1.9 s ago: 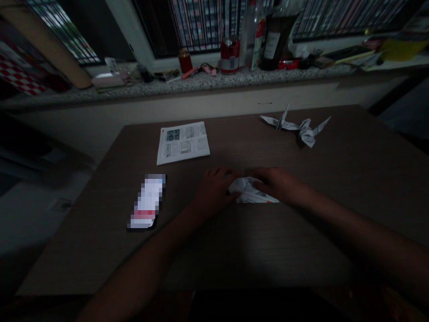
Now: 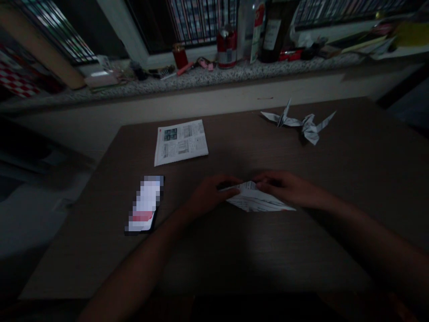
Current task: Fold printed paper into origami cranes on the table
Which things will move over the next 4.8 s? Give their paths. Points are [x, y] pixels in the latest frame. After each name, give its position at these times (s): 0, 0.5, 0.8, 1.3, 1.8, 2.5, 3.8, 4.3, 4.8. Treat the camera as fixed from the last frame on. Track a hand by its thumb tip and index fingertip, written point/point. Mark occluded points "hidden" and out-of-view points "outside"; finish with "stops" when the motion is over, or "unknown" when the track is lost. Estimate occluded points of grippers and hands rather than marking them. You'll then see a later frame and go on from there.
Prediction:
partly folded printed paper: [253, 199] [254, 195] [255, 195] [255, 199] [249, 182] [249, 180] [251, 181] [251, 183] [247, 183]
left hand: [240, 191]/[243, 184] [235, 176]/[235, 176] [233, 177]/[236, 178] [241, 188]/[242, 186] [231, 179]/[231, 178] [233, 181]/[234, 179] [235, 187]/[240, 182] [235, 189]/[243, 183] [232, 186]/[239, 181]
right hand: [255, 188]/[252, 189] [254, 182]/[255, 189] [254, 182]/[254, 188] [253, 187]/[255, 192] [266, 182]/[260, 177] [271, 170]/[266, 169] [268, 167]/[265, 173] [268, 169]/[265, 175] [264, 174]/[261, 175]

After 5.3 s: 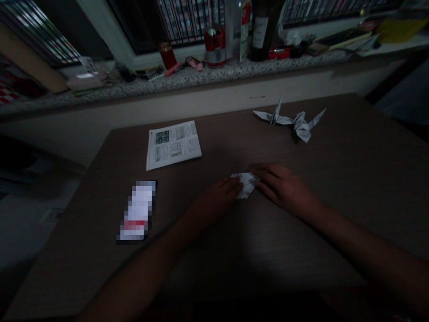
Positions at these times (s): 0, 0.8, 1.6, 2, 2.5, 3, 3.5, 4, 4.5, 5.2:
partly folded printed paper: [244, 184] [253, 194] [253, 194] [254, 194] [254, 195] [254, 197] [251, 187] [251, 185] [251, 186] [253, 182]
left hand: [232, 196]/[245, 187] [247, 211]/[256, 198] [246, 212]/[254, 199] [248, 214]/[255, 194] [253, 220]/[256, 196] [253, 219]/[257, 194] [248, 211]/[253, 197] [249, 214]/[255, 198] [252, 218]/[255, 199] [251, 214]/[255, 198]
right hand: [257, 185]/[248, 174] [264, 203]/[251, 181] [263, 189]/[255, 167] [271, 180]/[262, 163] [267, 192]/[254, 176] [255, 193]/[241, 176] [256, 186]/[242, 171] [253, 186]/[237, 174] [252, 190]/[237, 177] [255, 169]/[244, 152]

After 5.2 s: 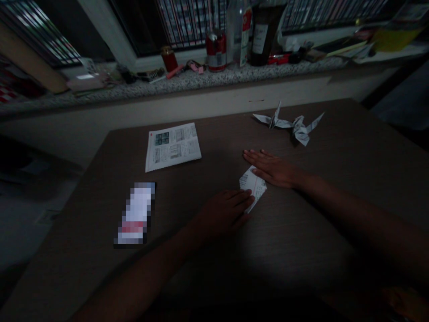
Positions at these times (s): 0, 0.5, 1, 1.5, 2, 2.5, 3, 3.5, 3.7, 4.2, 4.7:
partly folded printed paper: [253, 184] [246, 182] [246, 184] [246, 185] [244, 185] [237, 184] [237, 186] [240, 185] [235, 180] [230, 184] [237, 189]
left hand: [250, 217]/[255, 201] [248, 212]/[252, 197] [245, 223]/[255, 208] [245, 236]/[259, 219] [242, 222]/[249, 200] [227, 201]/[230, 191] [222, 201]/[229, 193] [221, 191]/[227, 182] [218, 187]/[222, 179] [222, 193]/[224, 178] [233, 202]/[231, 184]
right hand: [254, 171]/[243, 155] [256, 182]/[242, 169] [251, 190]/[239, 177] [250, 190]/[239, 177] [253, 188]/[240, 174] [254, 194]/[242, 185] [255, 187]/[246, 182] [260, 178]/[253, 174] [259, 178]/[252, 168] [247, 198]/[235, 187] [244, 199]/[234, 183]

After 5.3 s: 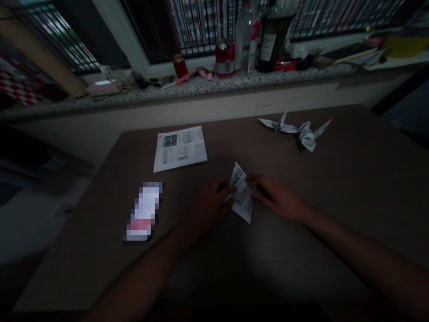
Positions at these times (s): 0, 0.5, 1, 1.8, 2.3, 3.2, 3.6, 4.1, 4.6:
left hand: [231, 200]/[237, 189] [233, 203]/[242, 195] [241, 212]/[241, 193] [242, 214]/[242, 195] [236, 207]/[236, 204] [232, 201]/[237, 195] [231, 197]/[237, 192] stops
right hand: [252, 195]/[249, 189] [255, 199]/[250, 196] [252, 213]/[243, 198] [251, 209]/[243, 197] [259, 214]/[249, 203] [257, 202]/[244, 188] [255, 195]/[244, 191] [255, 191]/[245, 189] [255, 190]/[246, 189]

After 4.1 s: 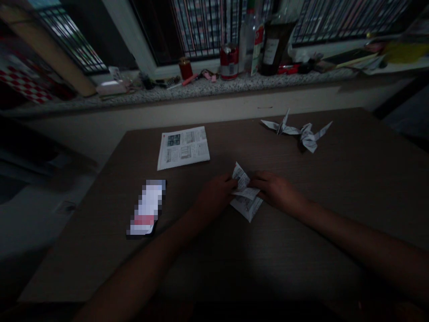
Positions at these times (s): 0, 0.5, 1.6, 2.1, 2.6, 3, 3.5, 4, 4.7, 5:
partly folded printed paper: [245, 193] [245, 193] [244, 184] [243, 181] [243, 183] [246, 191] stops
left hand: [234, 193]/[237, 190] [233, 193]/[236, 190] [234, 187]/[229, 180] [240, 188]/[230, 175] [241, 172]/[234, 166] [233, 176]/[232, 171] [240, 186]/[243, 176] [239, 188]/[238, 181] [238, 191]/[240, 187] [237, 192]/[241, 186]
right hand: [256, 190]/[246, 188] [256, 189]/[247, 188] [247, 184]/[240, 171] [247, 188]/[243, 177] stops

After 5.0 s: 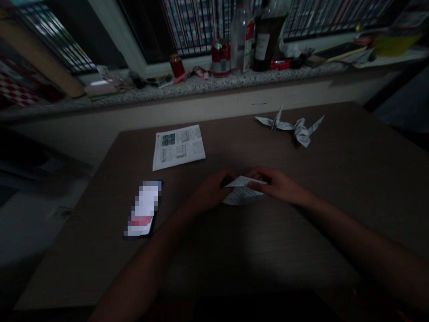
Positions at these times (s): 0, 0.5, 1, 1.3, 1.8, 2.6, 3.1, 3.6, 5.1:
partly folded printed paper: [242, 191] [243, 195] [242, 196] [243, 202] [241, 200] [243, 207] [243, 201] [245, 205] [254, 199]
left hand: [233, 189]/[237, 183] [242, 184]/[242, 183] [234, 182]/[234, 184] [239, 186]/[239, 188] [240, 184]/[237, 188] [244, 192]/[240, 195] [239, 187]/[236, 190] [243, 188]/[242, 188] [229, 176]/[237, 176]
right hand: [247, 185]/[246, 181] [248, 189]/[247, 185] [253, 181]/[253, 181] [254, 182]/[254, 183] [257, 178]/[254, 182] [252, 188]/[251, 191] [255, 185]/[253, 189] [247, 191]/[250, 194] [250, 192]/[251, 194]

